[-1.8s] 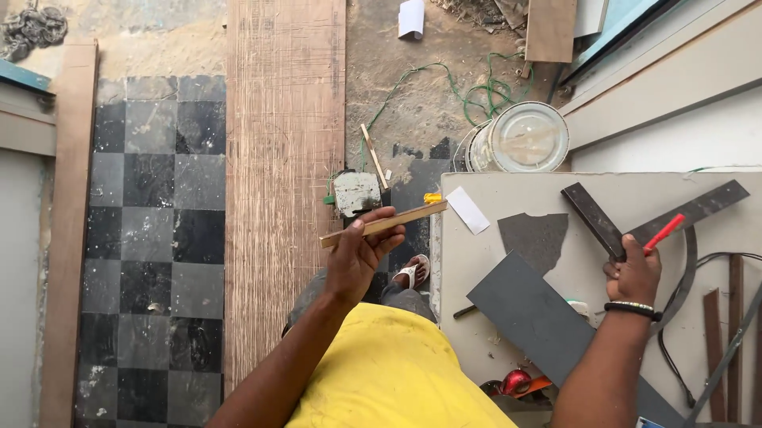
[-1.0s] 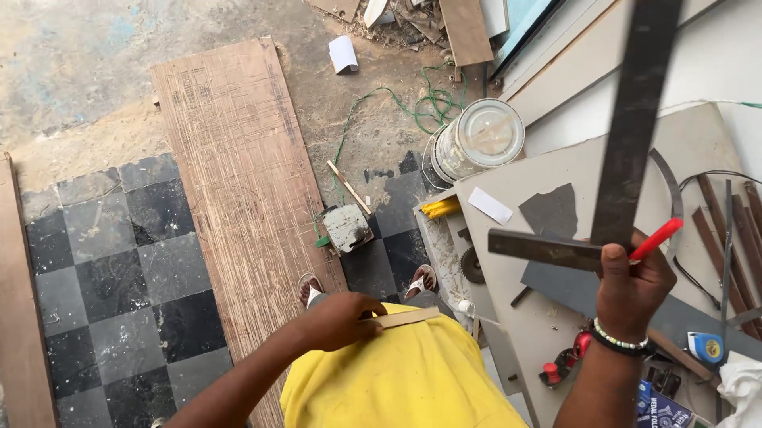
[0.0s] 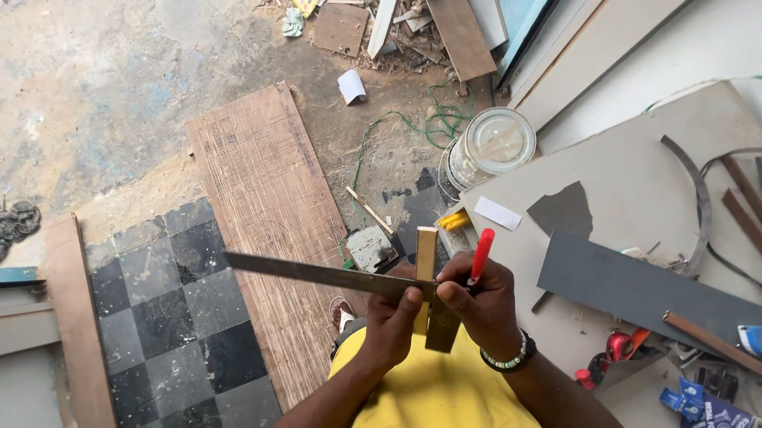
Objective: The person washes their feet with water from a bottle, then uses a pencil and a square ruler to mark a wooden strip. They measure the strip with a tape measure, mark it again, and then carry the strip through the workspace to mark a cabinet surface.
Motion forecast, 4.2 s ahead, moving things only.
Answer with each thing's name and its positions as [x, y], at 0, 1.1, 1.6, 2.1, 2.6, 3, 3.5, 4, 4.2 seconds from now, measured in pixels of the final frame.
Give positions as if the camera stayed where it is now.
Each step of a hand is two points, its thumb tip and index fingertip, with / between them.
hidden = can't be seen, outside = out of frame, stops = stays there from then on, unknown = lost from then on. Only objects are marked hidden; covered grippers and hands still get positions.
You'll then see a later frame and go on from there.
thin wooden strip: [424, 276] [406, 266] [417, 266] [416, 278] [416, 282] [416, 282] [413, 283] [418, 285] [422, 286]
metal try square: [369, 283] [374, 275] [376, 268] [377, 268] [383, 261] stops
red pen: [481, 257] [493, 296] [505, 297] [509, 303] [505, 311] [500, 322] [503, 318] [507, 315] [512, 315]
left hand: [416, 290]/[425, 288] [406, 292]/[414, 283] [411, 288]/[421, 280] [406, 287]/[413, 269] [405, 285]/[421, 277] [406, 286]/[424, 282] [403, 284]/[418, 279] [405, 284]/[420, 285] [409, 283]/[422, 284]
right hand: [442, 288]/[446, 278] [454, 314]/[451, 298] [463, 315]/[461, 299] [462, 320]/[463, 307] [456, 327]/[461, 310] [449, 334]/[457, 314] [448, 330]/[457, 310] [454, 330]/[462, 310] [459, 333]/[465, 309]

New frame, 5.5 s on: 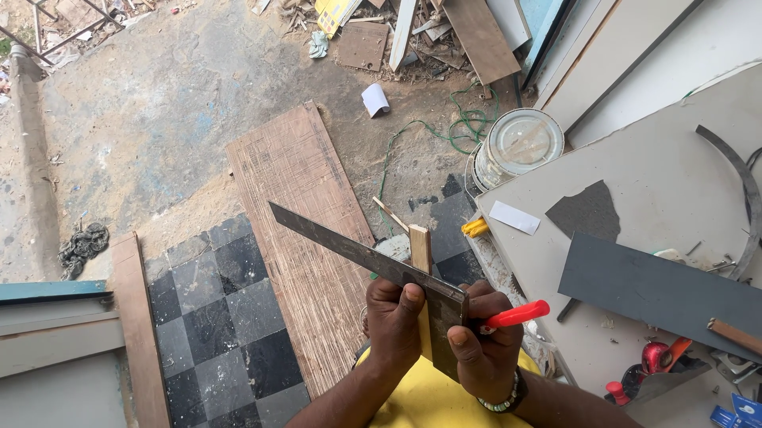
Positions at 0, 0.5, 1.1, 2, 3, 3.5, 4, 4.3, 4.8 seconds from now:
thin wooden strip: [423, 289] [420, 289] [420, 289] [418, 289] [445, 280] stops
red pen: [514, 316] [510, 314] [508, 314] [504, 312] [510, 325] [508, 325] [504, 325] [497, 322] [503, 329]
left hand: [411, 291]/[429, 289] [412, 291]/[426, 293] [412, 290]/[426, 293] [410, 288]/[425, 295] [434, 293]/[436, 290] stops
right hand: [456, 332]/[463, 317] [451, 331]/[459, 316] [448, 331]/[460, 318] [447, 330]/[458, 317] [475, 310]/[469, 295] [474, 309]/[467, 298] [471, 310]/[464, 299] [464, 309]/[457, 296] [470, 312]/[464, 301]

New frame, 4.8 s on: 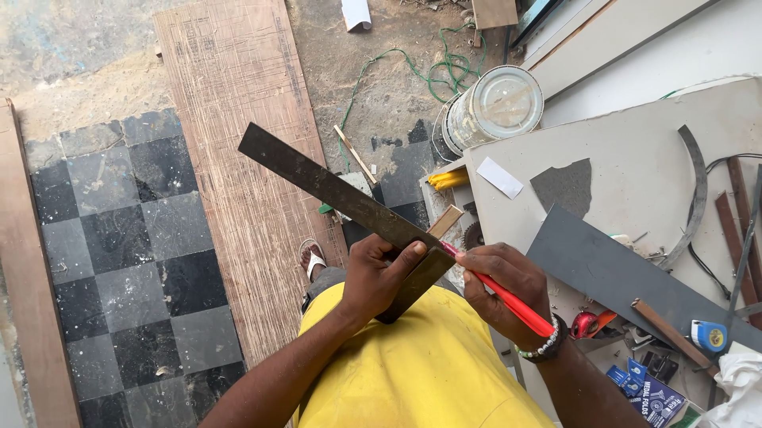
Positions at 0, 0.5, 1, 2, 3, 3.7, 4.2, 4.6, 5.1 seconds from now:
thin wooden strip: [435, 234] [393, 252] [397, 254] [399, 220] [414, 251] [470, 250] [486, 248] stops
metal try square: [371, 215] [376, 218] [454, 189] [427, 225] [433, 237] [379, 285] [386, 276] [383, 264] [385, 255]
red pen: [501, 292] [440, 266] [540, 255] [539, 268] [552, 261] [514, 272] [521, 275] stops
left hand: [421, 246]/[421, 244] [395, 237]/[401, 243] [384, 278]/[396, 272] [383, 264]/[373, 238] [414, 268]/[420, 258] [465, 283]/[464, 247] [473, 286]/[475, 254] [474, 279]/[475, 257] [473, 275]/[470, 262]
right hand: [468, 270]/[465, 258] [418, 276]/[425, 269] [499, 253]/[496, 252] [503, 265]/[495, 248] [522, 266]/[504, 251] [500, 272]/[458, 250] [502, 276]/[452, 256] stops

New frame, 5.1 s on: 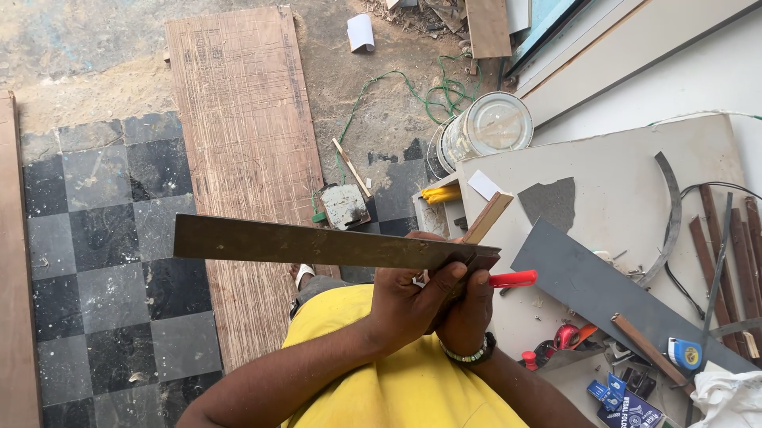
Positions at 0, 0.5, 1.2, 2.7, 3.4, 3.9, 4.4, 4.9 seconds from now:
thin wooden strip: [470, 240] [468, 241] [463, 238] [450, 242] [453, 240] [446, 234] [444, 237] [482, 232]
metal try square: [379, 250] [377, 253] [377, 247] [370, 243] [375, 239] [399, 219] [642, 242] [689, 357]
red pen: [510, 279] [508, 284] [504, 282] [538, 302] [552, 296] [475, 269] [622, 315] [638, 384]
left hand: [461, 269]/[459, 256] [459, 271]/[456, 257] [454, 266]/[452, 255] [439, 263]/[444, 254] [440, 262]/[446, 256] [441, 243]/[447, 246] [443, 245]/[456, 227] [471, 235]/[481, 224]
right hand: [492, 275]/[442, 254] [489, 276]/[439, 253] [483, 274]/[437, 248] [494, 279]/[496, 267] [506, 277]/[508, 263] [455, 269]/[444, 270] [615, 294]/[603, 300] [652, 361]/[634, 347]

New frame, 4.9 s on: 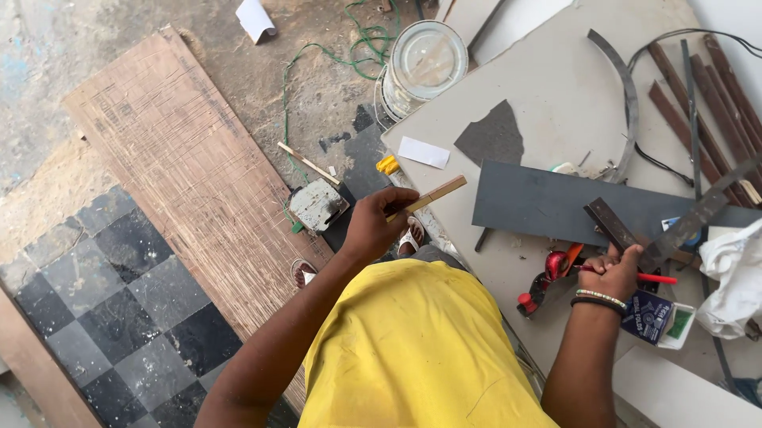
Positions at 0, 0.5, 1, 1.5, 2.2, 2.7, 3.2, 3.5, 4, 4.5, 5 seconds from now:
thin wooden strip: [417, 204] [437, 204] [417, 286] [394, 295] [392, 295] [392, 294] [357, 296] [351, 303] stops
metal try square: [679, 232] [675, 231] [643, 249] stops
red pen: [637, 276] [628, 281] [495, 258] [455, 274] [447, 277] [447, 275] [438, 260] [406, 266] [382, 264] stops
left hand: [407, 213]/[414, 196] [422, 211]/[432, 200] [403, 282]/[410, 277] [383, 297]/[384, 296] [381, 294]/[381, 294] [380, 293]/[381, 294] [334, 313]/[340, 305] [335, 315]/[342, 308] [341, 311]/[344, 307] stops
right hand: [644, 248]/[624, 241] [629, 262]/[608, 260] [483, 249]/[462, 258] [418, 284]/[420, 280] [411, 289]/[416, 287] [413, 289]/[416, 286] [403, 271]/[405, 266] [370, 279]/[371, 271] [355, 292]/[358, 283] stops

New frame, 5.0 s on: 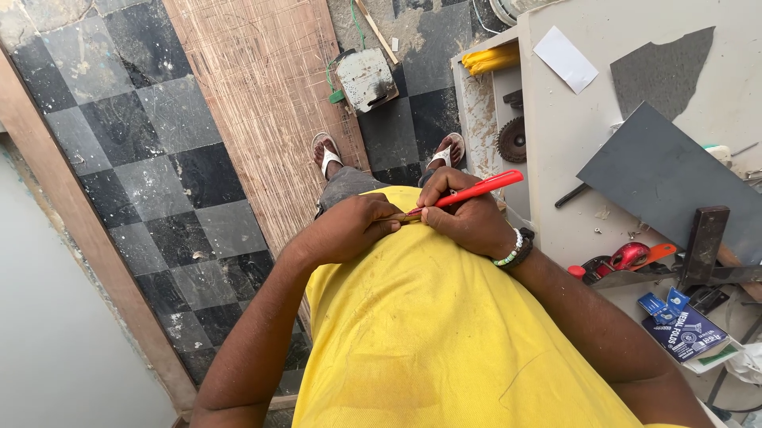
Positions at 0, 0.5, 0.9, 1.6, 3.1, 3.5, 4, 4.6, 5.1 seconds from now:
thin wooden strip: [408, 216] [432, 142] [498, 201] [580, 230] [470, 94] [430, 156] [389, 156] [423, 192] [432, 186]
metal try square: [710, 271] [710, 271] [710, 271] [710, 271] hidden [370, 138] [312, 155] [326, 191] [332, 179]
red pen: [468, 194] [624, 166] [592, 195] [669, 295] hidden [541, 77] [469, 99] [539, 157] [563, 165]
left hand: [400, 225]/[399, 222] [400, 185]/[411, 178] [449, 201]/[465, 187] [549, 232]/[526, 231] [468, 118]/[474, 110] [433, 185]/[440, 154] [380, 173]/[399, 171] [410, 219]/[416, 205] [421, 216]/[438, 202]
right hand: [425, 213]/[432, 206] [574, 158]/[582, 147] [573, 203]/[566, 189] [636, 276]/[635, 267] unknown

